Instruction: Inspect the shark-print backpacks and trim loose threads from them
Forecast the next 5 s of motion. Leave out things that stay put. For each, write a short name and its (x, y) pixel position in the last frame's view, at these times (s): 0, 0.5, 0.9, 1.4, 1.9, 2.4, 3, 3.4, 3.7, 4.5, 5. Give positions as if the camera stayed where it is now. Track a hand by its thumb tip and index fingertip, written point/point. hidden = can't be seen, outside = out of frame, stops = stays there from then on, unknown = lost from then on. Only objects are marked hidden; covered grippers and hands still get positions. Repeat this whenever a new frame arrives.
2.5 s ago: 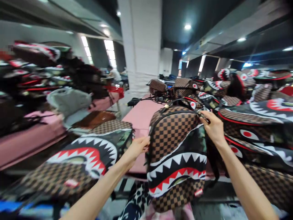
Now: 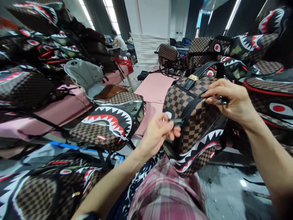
shark-print checkered backpack with red lining: (195, 122) (200, 123) (173, 156) (176, 155) (178, 150) (181, 147) (181, 146) (182, 147) (183, 146) (183, 145) (185, 143)
small black thread snips: (222, 101) (237, 87) (209, 123) (183, 156) (194, 175) (194, 175) (200, 172) (214, 143) (206, 145) (205, 143) (199, 149)
left hand: (176, 125)/(169, 124) (184, 146)/(183, 145) (178, 143)/(178, 146) (176, 143)/(190, 127) (181, 142)/(189, 130) (191, 153)/(198, 151) (192, 153)/(192, 155) (190, 154)/(192, 157) (189, 153)/(192, 156) (192, 152)/(193, 155) (186, 168)/(186, 163)
right hand: (207, 98)/(204, 96) (224, 83)/(220, 82) (203, 126)/(196, 123) (189, 154)/(181, 151) (194, 166)/(182, 157) (195, 167)/(186, 154) (201, 161)/(193, 154) (210, 144)/(207, 143) (205, 145)/(206, 148) (205, 145)/(203, 148) (193, 151)/(190, 145)

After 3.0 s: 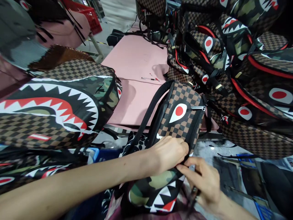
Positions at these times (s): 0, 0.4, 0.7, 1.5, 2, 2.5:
shark-print checkered backpack with red lining: (167, 147) (169, 145) (169, 145) (170, 143) (172, 143) (170, 147)
small black thread snips: (193, 193) (212, 144) (201, 145) (199, 142) (192, 152) (180, 171)
left hand: (182, 155)/(181, 157) (178, 156)/(181, 160) (178, 155)/(181, 159) (181, 153)/(182, 157) (173, 182)/(173, 175) (152, 166)/(155, 170)
right hand: (194, 172)/(184, 163) (207, 146)/(202, 141) (200, 146)/(200, 150) (199, 144)/(196, 148) (184, 156)/(179, 146) (177, 172)/(175, 175)

